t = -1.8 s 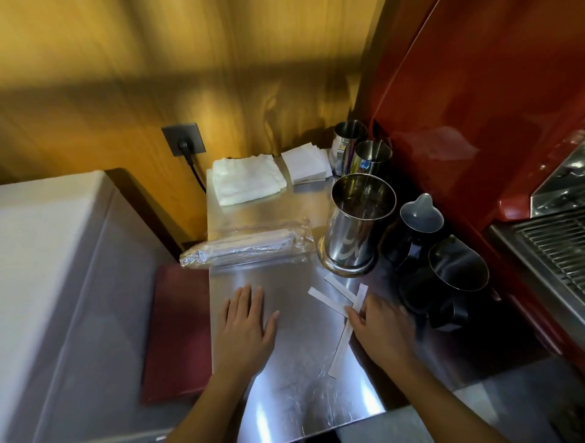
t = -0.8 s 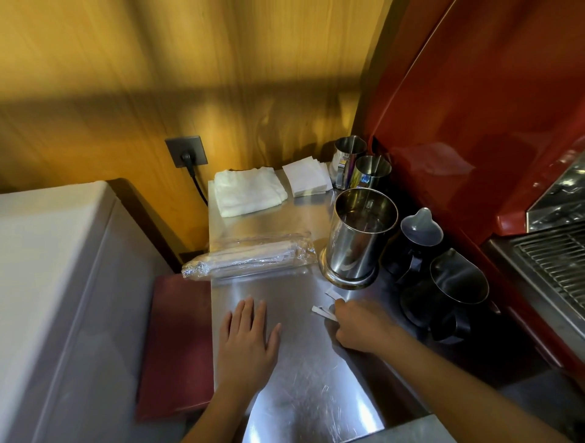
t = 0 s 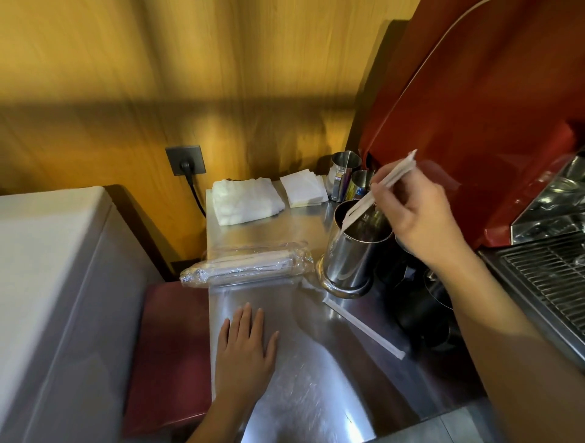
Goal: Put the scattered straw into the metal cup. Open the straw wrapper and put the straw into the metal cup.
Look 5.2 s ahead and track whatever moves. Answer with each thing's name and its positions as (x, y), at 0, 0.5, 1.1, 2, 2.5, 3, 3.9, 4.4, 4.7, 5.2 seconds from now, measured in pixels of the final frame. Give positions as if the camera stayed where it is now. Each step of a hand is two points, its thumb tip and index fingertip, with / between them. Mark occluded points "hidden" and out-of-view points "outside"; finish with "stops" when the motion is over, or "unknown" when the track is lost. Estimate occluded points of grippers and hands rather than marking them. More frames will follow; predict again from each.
pair of white paper-wrapped straws: (378, 190) (354, 229) (342, 222) stops
single white paper-wrapped straw: (364, 328) (364, 328) (358, 325) (375, 196) (363, 232) (354, 225) stops
clear plastic wrapper bag: (247, 267) (247, 267) (247, 267) (247, 267) (247, 267) (245, 266) (246, 271) (247, 284) (244, 285) (242, 302)
bundle of white paper-wrapped straws: (250, 266) (250, 266) (250, 266) (250, 266) (250, 266) (248, 265) (250, 283) (256, 311) (253, 316) (253, 340)
left hand: (273, 324)/(259, 325) (273, 337)/(259, 326) (273, 336)/(259, 324) (273, 336)/(260, 324) (272, 338)/(263, 328) (254, 279)/(253, 273) (238, 296)/(240, 278) (245, 308)/(247, 289) (247, 343)/(248, 318) (246, 351)/(247, 327)
right hand: (372, 182)/(371, 183) (359, 223)/(364, 226) (348, 313)/(346, 299) (376, 190)/(369, 195) (360, 217)/(365, 220) (284, 239)/(284, 240) (276, 286)/(272, 267) (276, 301)/(270, 283) (278, 325)/(277, 310) (278, 339)/(277, 322)

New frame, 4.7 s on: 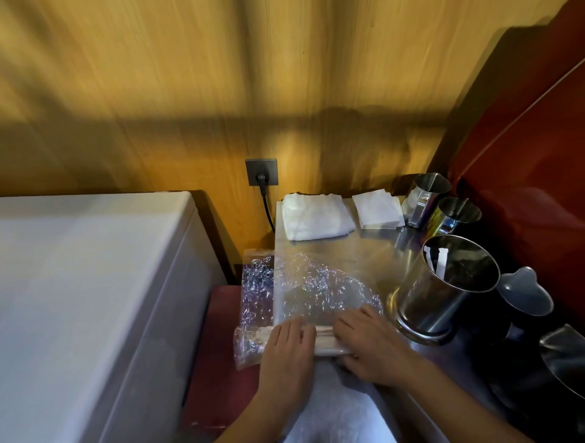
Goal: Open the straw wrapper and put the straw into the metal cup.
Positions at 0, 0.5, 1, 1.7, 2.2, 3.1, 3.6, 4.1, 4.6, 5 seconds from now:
clear plastic wrapper bag: (306, 306) (303, 324) (321, 318) (320, 313) (299, 327) (290, 231) (297, 229) (329, 237) (355, 283) (370, 286)
bundle of white paper-wrapped straws: (313, 340) (310, 367) (320, 368) (331, 384) (317, 395) (334, 321) (362, 318) (401, 309) (473, 330) (442, 329)
left hand: (307, 371)/(310, 345) (307, 382)/(309, 355) (336, 403)/(327, 373) (328, 385)/(330, 368) (368, 287)/(371, 292) (334, 183)/(342, 174) (368, 212)/(374, 219) (356, 191)/(358, 186) (306, 212)/(309, 216) (301, 216)/(309, 222)
right hand: (342, 360)/(342, 343) (341, 376)/(340, 356) (353, 394)/(358, 378) (356, 326)/(360, 330) (360, 320)/(363, 321) (388, 290)/(391, 298) (418, 300)/(423, 300) (489, 279)/(487, 281) (537, 256)/(534, 267) (536, 239)/(531, 250)

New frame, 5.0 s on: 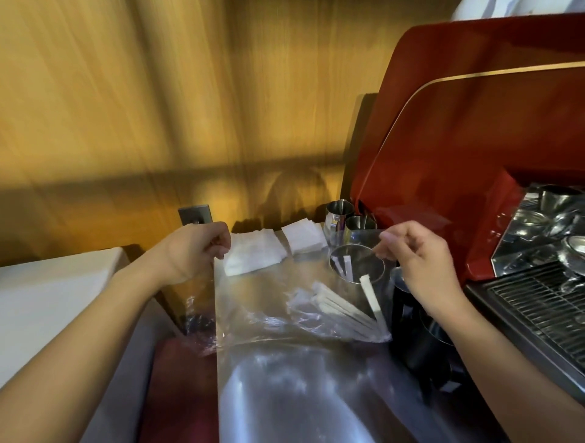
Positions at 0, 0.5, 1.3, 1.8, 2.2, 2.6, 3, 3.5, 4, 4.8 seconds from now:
clear plastic wrapper bag: (288, 294) (285, 296) (278, 304) (274, 292) (270, 283) (300, 214) (352, 177) (444, 163) (491, 174) (415, 173)
bundle of white paper-wrapped straws: (346, 315) (322, 331) (328, 332) (320, 326) (319, 318) (330, 273) (380, 243) (478, 245) (558, 264) (454, 250)
left hand: (223, 246)/(229, 249) (224, 255)/(232, 255) (338, 285)/(331, 264) (322, 237)/(316, 241) (341, 226)/(335, 230) (356, 152)/(350, 160) (408, 107)/(393, 114) (511, 66)/(500, 71) (573, 48)/(567, 55) (394, 101)/(393, 107)
right hand: (381, 232)/(376, 240) (360, 236)/(357, 242) (382, 240)/(378, 247) (375, 257)/(371, 259) (371, 271)/(369, 268) (390, 283)/(387, 278) (444, 260)/(444, 258) outside outside (574, 200)/(573, 199)

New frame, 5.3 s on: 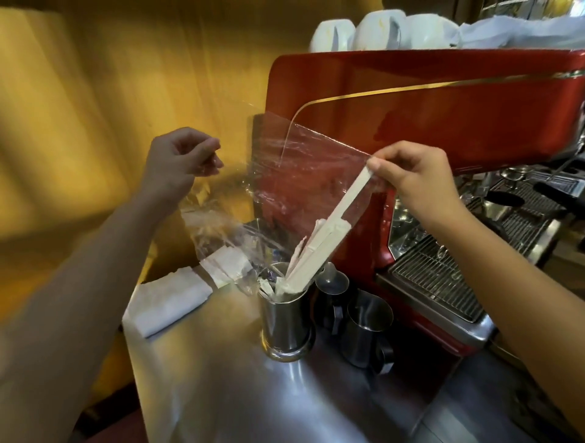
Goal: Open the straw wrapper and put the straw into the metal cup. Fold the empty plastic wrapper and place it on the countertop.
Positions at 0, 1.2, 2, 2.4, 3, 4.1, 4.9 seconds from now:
clear plastic wrapper bag: (274, 196) (252, 218) (242, 209) (234, 196) (211, 218) (165, 289) (171, 276)
bundle of white paper-wrapped straws: (315, 253) (299, 268) (277, 287) stops
left hand: (217, 140)/(220, 146) (202, 217)/(200, 216) (183, 216)/(182, 217) (172, 204)/(175, 205) (125, 206)/(122, 215) (63, 326)/(57, 316) (48, 318)/(56, 308)
right hand: (368, 161)/(367, 164) (324, 200)/(322, 202) (315, 199)/(312, 204) (312, 181)/(310, 184) (283, 195)/(281, 199) (238, 256)/(237, 258) (251, 254)/(239, 249)

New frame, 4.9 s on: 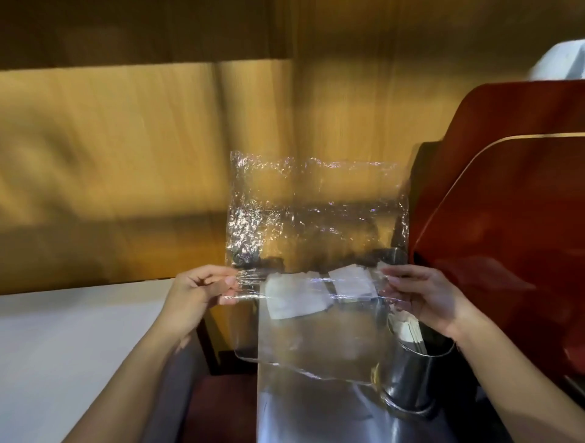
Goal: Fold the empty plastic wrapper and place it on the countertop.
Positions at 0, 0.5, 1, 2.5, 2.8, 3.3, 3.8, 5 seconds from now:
clear plastic wrapper bag: (315, 279) (320, 317) (322, 321) (327, 302) (328, 300) (323, 314) (329, 319) (339, 374)
left hand: (232, 278)/(239, 273) (226, 278)/(243, 272) (255, 307)/(252, 261) (284, 285)/(298, 272) (298, 301)/(296, 297) (282, 301)/(283, 301) (277, 306)/(275, 311) (341, 360)/(338, 362)
right hand: (390, 284)/(380, 275) (397, 281)/(381, 280) (389, 307)/(383, 258) (375, 273)/(372, 268) (376, 278)/(372, 273) (368, 301)/(366, 300) (376, 305)/(367, 296) (341, 331)/(323, 285)

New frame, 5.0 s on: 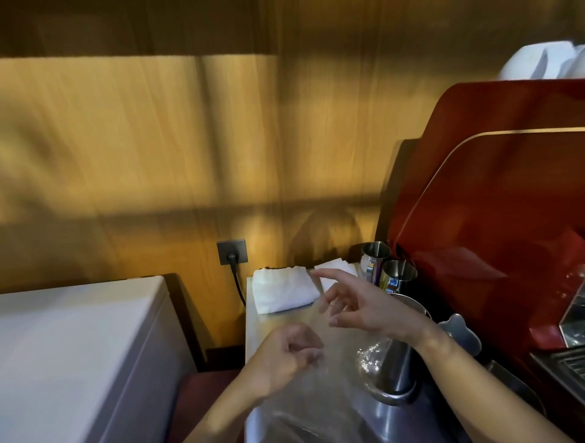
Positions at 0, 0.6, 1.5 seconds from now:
clear plastic wrapper bag: (324, 361) (295, 350) (297, 350)
left hand: (327, 347)/(324, 349) (281, 333)/(280, 323) (275, 360)/(268, 342)
right hand: (326, 319)/(309, 276) (317, 358)/(320, 336) (321, 345)/(320, 343)

